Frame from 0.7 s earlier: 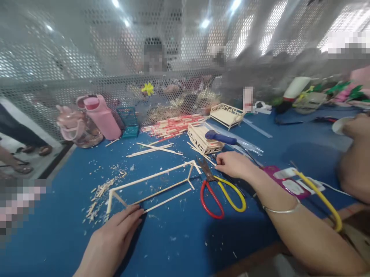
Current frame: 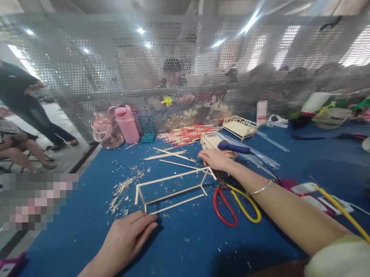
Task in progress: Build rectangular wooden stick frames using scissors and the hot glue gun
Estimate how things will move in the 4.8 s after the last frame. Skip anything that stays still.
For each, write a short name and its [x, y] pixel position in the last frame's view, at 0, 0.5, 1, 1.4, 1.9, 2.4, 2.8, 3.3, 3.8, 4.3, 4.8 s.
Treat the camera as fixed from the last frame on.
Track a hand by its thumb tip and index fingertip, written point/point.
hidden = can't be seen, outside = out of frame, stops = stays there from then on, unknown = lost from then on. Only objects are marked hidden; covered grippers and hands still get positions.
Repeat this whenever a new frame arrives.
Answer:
rectangular wooden stick frame: [175, 186] [175, 186] [175, 186] [175, 186] [175, 186] [175, 186] [175, 186] [175, 186] [174, 176] [180, 191] [178, 200]
thin wooden stick: [177, 205] [180, 204] [180, 205] [187, 203] [188, 206] [128, 227] [127, 195] [126, 182] [119, 192] [112, 204] [112, 204]
thin wooden stick: [174, 155] [178, 148] [266, 189] [200, 210] [192, 203] [197, 211] [179, 211] [204, 143] [205, 145] [191, 155] [203, 138]
left hand: [153, 223]/[159, 218] [152, 220]/[154, 219] [151, 222]/[153, 215] [157, 221]/[157, 222] [165, 214]/[165, 215] [106, 256]/[110, 252] [124, 192]/[126, 184] [128, 179]/[128, 176] [151, 184]/[148, 174] [150, 202]/[150, 204] [149, 211]/[152, 210]
right hand: [197, 157]/[199, 162] [190, 156]/[191, 152] [287, 212]/[288, 218] [233, 206]/[235, 212] [224, 203]/[223, 206] [224, 202]/[225, 205] [205, 193]/[208, 199] [212, 168]/[216, 172] [210, 170]/[216, 172] [204, 175]/[207, 174] [208, 158]/[210, 161]

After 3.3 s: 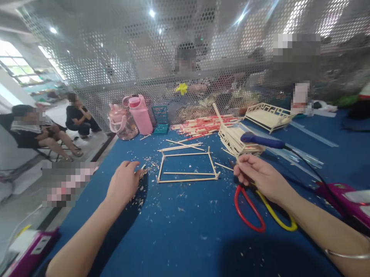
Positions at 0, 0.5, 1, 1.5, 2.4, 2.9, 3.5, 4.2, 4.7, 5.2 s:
rectangular wooden stick frame: [187, 165] [189, 167] [198, 180] [200, 185] [199, 177] [201, 181] [195, 178] [194, 179] [198, 180] [194, 180]
thin wooden stick: [139, 172] [134, 180] [128, 189] stops
thin wooden stick: [226, 132] [226, 135] [208, 146] [225, 127] [200, 208] [195, 206] [195, 200] [195, 200] [195, 200] [195, 197]
left hand: [141, 169]/[141, 166] [164, 175]/[161, 164] [164, 193]/[164, 195] [162, 202]/[165, 201] [166, 194]/[165, 196] [165, 197]/[165, 196] [169, 198]/[168, 191] [166, 195]/[166, 193] [166, 212]/[160, 205] [170, 205]/[169, 204]
right hand: [235, 161]/[238, 167] [232, 164]/[237, 166] [222, 168]/[227, 168] [228, 150]/[231, 154] [239, 205]/[236, 208] [228, 199]/[224, 202] [234, 214]/[231, 184] [235, 189]/[229, 191] [238, 197]/[234, 193] [235, 194]/[232, 193]

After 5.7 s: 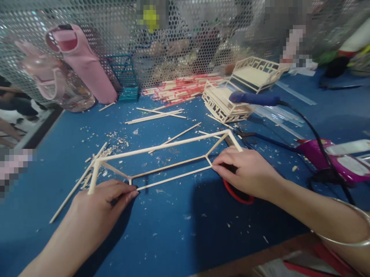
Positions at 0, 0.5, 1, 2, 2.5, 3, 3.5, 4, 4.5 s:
thin wooden stick: [174, 178] [175, 177] [172, 178] [173, 179] [172, 176] [184, 198] [195, 247] [190, 241] [194, 249]
scissors with red and yellow handles: [241, 173] [241, 173] [241, 173] [241, 173] [241, 173] [241, 173] [245, 172] [328, 238] [287, 215]
left hand: [137, 190]/[137, 194] [137, 187]/[136, 192] [134, 189]/[134, 193] [132, 190]/[137, 195] [135, 187]/[137, 193] [145, 228]/[140, 201] [225, 228]/[231, 249] [219, 220]/[227, 239] [226, 226]/[227, 248]
right hand: [214, 164]/[213, 169] [218, 167]/[217, 170] [213, 164]/[216, 171] [210, 165]/[215, 172] [212, 163]/[215, 169] [233, 191]/[238, 205] [239, 181]/[239, 170] [303, 255]/[265, 198] [261, 174]/[261, 169]

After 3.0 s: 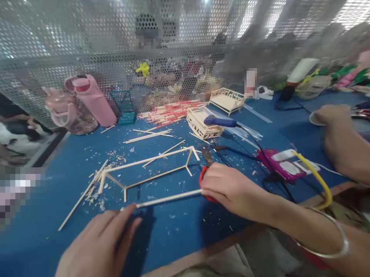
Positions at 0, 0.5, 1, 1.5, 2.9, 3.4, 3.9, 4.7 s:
thin wooden stick: [170, 198] [175, 225] [174, 223] [173, 224] [163, 241] [161, 239] [162, 247] [170, 242]
scissors with red and yellow handles: [212, 172] [214, 177] [257, 216] [232, 203] stops
blue-handled cutting pliers: [228, 153] [228, 153] [228, 153] [234, 160] hidden [213, 231] [215, 228] [219, 224]
left hand: [141, 217]/[138, 201] [191, 211]/[198, 228] [189, 207]/[196, 222] [190, 208]/[195, 226] [183, 228]/[193, 252] [178, 220]/[180, 254] [186, 229]/[197, 248] [189, 227]/[200, 247]
right hand: [200, 189]/[207, 200] [209, 184]/[211, 176] [246, 230]/[230, 196] [228, 178]/[231, 175] unknown

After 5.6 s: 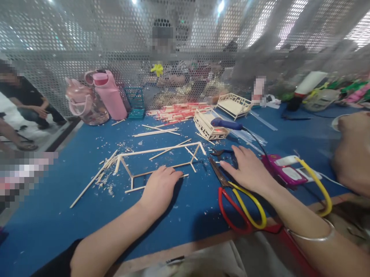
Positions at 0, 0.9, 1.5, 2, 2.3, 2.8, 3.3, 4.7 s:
thin wooden stick: [157, 184] [164, 185] [164, 182] [168, 179] [167, 179] [168, 179] [167, 180] [171, 176]
scissors with red and yellow handles: [234, 196] [234, 196] [234, 196] [234, 196] [234, 196] [234, 196] [230, 195] [231, 181]
left hand: [176, 177]/[182, 176] [132, 192]/[140, 185] [138, 184]/[140, 190] [139, 182]/[138, 189] [138, 182]/[138, 188] [138, 181]/[138, 188] [136, 183]/[138, 188] [163, 177]/[163, 181]
right hand: [222, 161]/[230, 152] [188, 177]/[190, 182] [189, 173]/[189, 179] [201, 171]/[200, 176] [198, 170]/[198, 177] [200, 173]/[200, 179] [214, 175]/[207, 179] [195, 170]/[193, 175]

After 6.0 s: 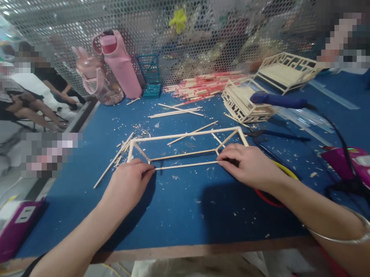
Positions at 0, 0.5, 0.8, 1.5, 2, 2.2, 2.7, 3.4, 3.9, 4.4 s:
right hand: [220, 159]/[216, 163] [221, 155]/[216, 162] [221, 156]/[217, 165] [219, 157]/[216, 162] [219, 154]/[218, 161] [219, 154]/[217, 160] [220, 156]/[218, 163] [221, 157]/[218, 163] [221, 159]/[217, 163] [242, 156]/[227, 159]

